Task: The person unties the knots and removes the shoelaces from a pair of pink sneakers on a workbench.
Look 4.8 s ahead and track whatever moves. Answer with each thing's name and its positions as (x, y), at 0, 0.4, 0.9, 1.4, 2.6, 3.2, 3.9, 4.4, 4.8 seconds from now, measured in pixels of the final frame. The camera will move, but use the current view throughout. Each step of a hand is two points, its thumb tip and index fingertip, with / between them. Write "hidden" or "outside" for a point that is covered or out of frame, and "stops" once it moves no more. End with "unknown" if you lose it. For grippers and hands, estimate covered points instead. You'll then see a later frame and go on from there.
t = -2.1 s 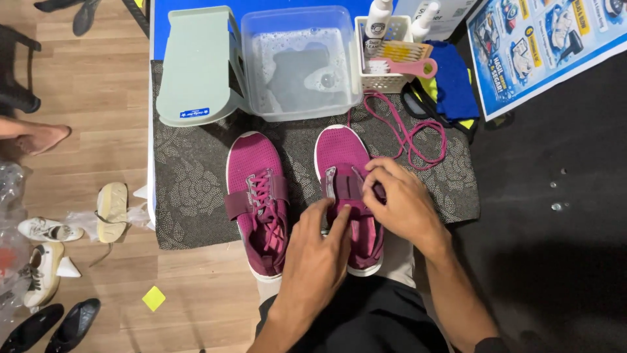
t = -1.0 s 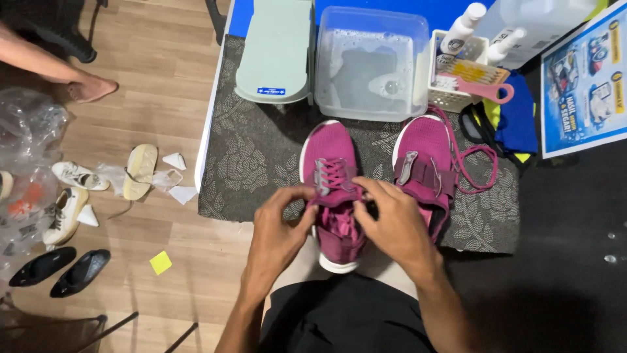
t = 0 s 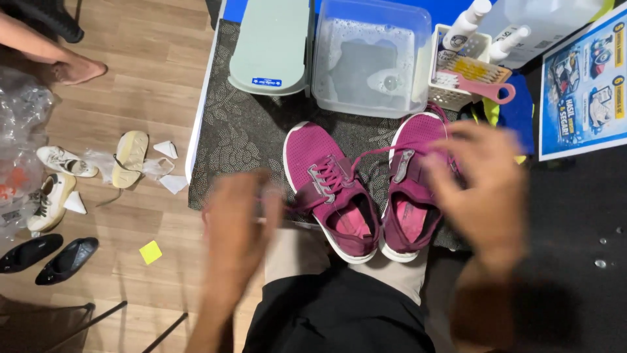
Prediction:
pink sneaker: (330, 193) (328, 194) (332, 193) (332, 193) (327, 182) (335, 180) (333, 190) stops
pink shoelace: (335, 178) (325, 188) (330, 181) (331, 183) (311, 194) (307, 199) (332, 176) (333, 173) (342, 165)
left hand: (273, 193)/(270, 177) (331, 214)/(323, 190) (319, 182)/(321, 179) (308, 187)/(306, 197) (194, 179)/(212, 200) (111, 234)/(141, 220) (340, 214)/(329, 183) (328, 199)/(332, 172) (322, 193)/(326, 173)
right hand: (428, 157)/(431, 148) (334, 186)/(336, 186) (336, 215)/(349, 195) (364, 202)/(360, 197) (370, 205)/(377, 203) (385, 198)/(386, 199) (355, 198)/(347, 184) (340, 185)/(342, 179) (358, 170)/(353, 153)

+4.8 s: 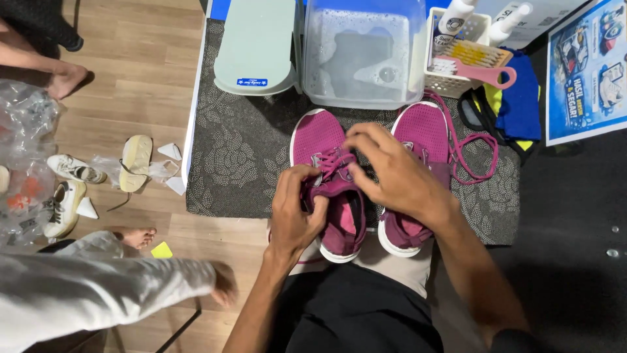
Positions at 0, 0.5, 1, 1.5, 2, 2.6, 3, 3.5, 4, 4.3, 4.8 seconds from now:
left hand: (316, 192)/(318, 172) (318, 191)/(316, 179) (315, 193)/(312, 176) (320, 191)/(314, 176) (318, 193)/(314, 173) (326, 171)/(327, 168) (316, 162)/(316, 164) (333, 175)/(329, 171) (288, 163)/(286, 152) (338, 174)/(331, 170) (336, 181)/(330, 165)
right hand: (350, 167)/(344, 149) (378, 134)/(379, 134) (362, 134)/(369, 133) (332, 176)/(336, 172) (397, 131)/(393, 123) (346, 173)/(350, 168) (341, 169)/(350, 174) (348, 171)/(350, 172) (351, 170)/(355, 172) stops

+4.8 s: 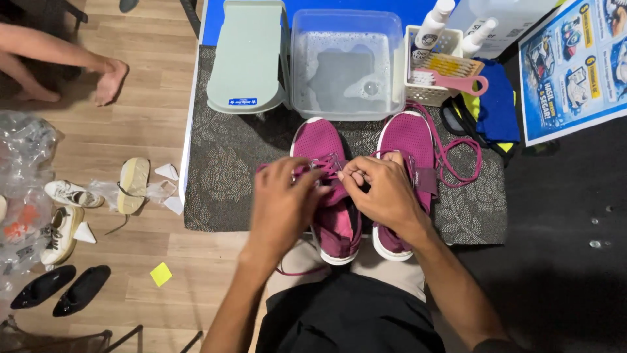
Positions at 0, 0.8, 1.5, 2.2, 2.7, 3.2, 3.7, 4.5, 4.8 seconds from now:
pink shoelace: (324, 171) (337, 170) (318, 173) (321, 168) (320, 168) (321, 165) (332, 171) (343, 168) (343, 167)
left hand: (327, 190)/(321, 175) (337, 187)/(329, 181) (332, 213)/(324, 175) (318, 214)/(322, 166) (317, 205)/(318, 178) (319, 207)/(312, 183) (318, 208)/(309, 182) (319, 207)/(310, 178) (319, 193)/(317, 169)
right hand: (344, 178)/(348, 181) (347, 177)/(351, 181) (337, 180)/(330, 168) (337, 170)/(338, 166) (333, 176)/(331, 172) (334, 176)/(318, 163) (439, 119)/(429, 120) (430, 127)/(416, 120) (386, 144)/(385, 134)

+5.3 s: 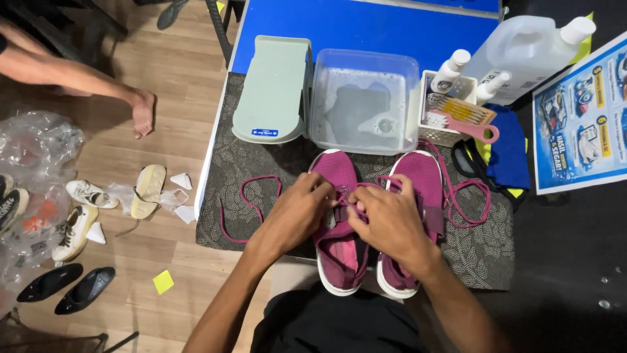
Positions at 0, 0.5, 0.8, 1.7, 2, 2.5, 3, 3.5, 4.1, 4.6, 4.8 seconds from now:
pink shoelace: (343, 195) (343, 200) (338, 200) (347, 200) (349, 198) (310, 204) (283, 197) (280, 204) (274, 207) (346, 196) (338, 198)
left hand: (330, 204)/(330, 200) (343, 214)/(339, 202) (332, 208)/(329, 204) (350, 219)/(343, 203) (349, 215)/(341, 204) (263, 212)/(260, 211) (342, 211)/(337, 202) (240, 221)/(227, 213) (339, 243)/(335, 198) (324, 228)/(327, 197) (318, 233)/(329, 197)
right hand: (348, 209)/(354, 203) (354, 205)/(358, 204) (340, 213)/(355, 211) (360, 213)/(364, 213) (361, 214)/(364, 213) (367, 214)/(371, 212) (362, 214)/(365, 215) (367, 214)/(368, 218) (344, 204)/(351, 203) (373, 189)/(373, 200) (353, 199)/(355, 190)

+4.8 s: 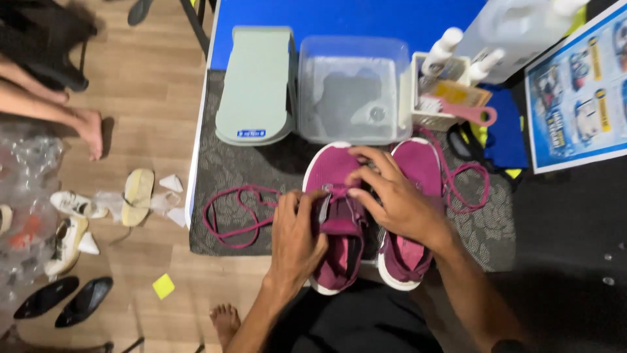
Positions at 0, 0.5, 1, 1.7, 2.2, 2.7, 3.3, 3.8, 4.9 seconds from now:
pink shoelace: (333, 193) (345, 185) (347, 181) (336, 189) (355, 196) (358, 190) (333, 186) (322, 185) (315, 187)
left hand: (315, 230)/(324, 193) (313, 230)/(316, 189) (308, 235)/(305, 188) (309, 231)/(311, 184) (304, 230)/(300, 190) (336, 217)/(334, 184) (324, 189)/(314, 187) (305, 182)/(305, 178) (293, 181)/(284, 181)
right hand: (348, 194)/(350, 184) (397, 153)/(397, 155) (425, 136)/(422, 141) (355, 179)/(351, 174) (463, 158)/(453, 158) (389, 173)/(384, 164) (328, 212)/(333, 179) (345, 202)/(342, 187) (352, 204)/(346, 176)

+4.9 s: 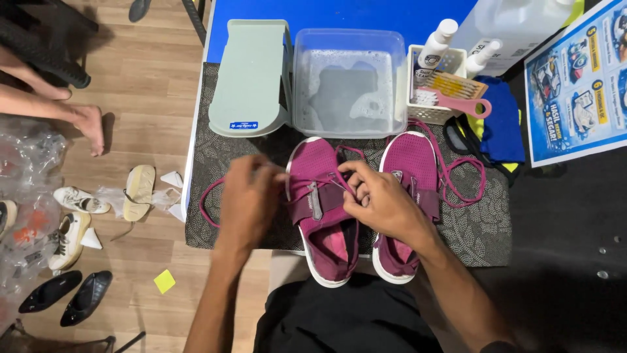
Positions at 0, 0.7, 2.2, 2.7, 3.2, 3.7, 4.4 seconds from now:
pink sneaker: (323, 210) (324, 210) (324, 210) (324, 215) (321, 224) (321, 221) (320, 213)
pink shoelace: (309, 182) (310, 181) (243, 196) (244, 198) (352, 193) (351, 192) (460, 165)
left hand: (286, 177)/(278, 177) (295, 178)/(286, 179) (324, 239)/(318, 176) (308, 222)/(318, 166) (310, 223)/(309, 171) (311, 228)/(308, 173) (288, 222)/(291, 168)
right hand: (346, 199)/(339, 171) (348, 198)/(336, 172) (330, 186)/(328, 178) (348, 180)/(346, 181) (439, 182)/(431, 175) (366, 202)/(364, 170) (565, 140)/(542, 147)

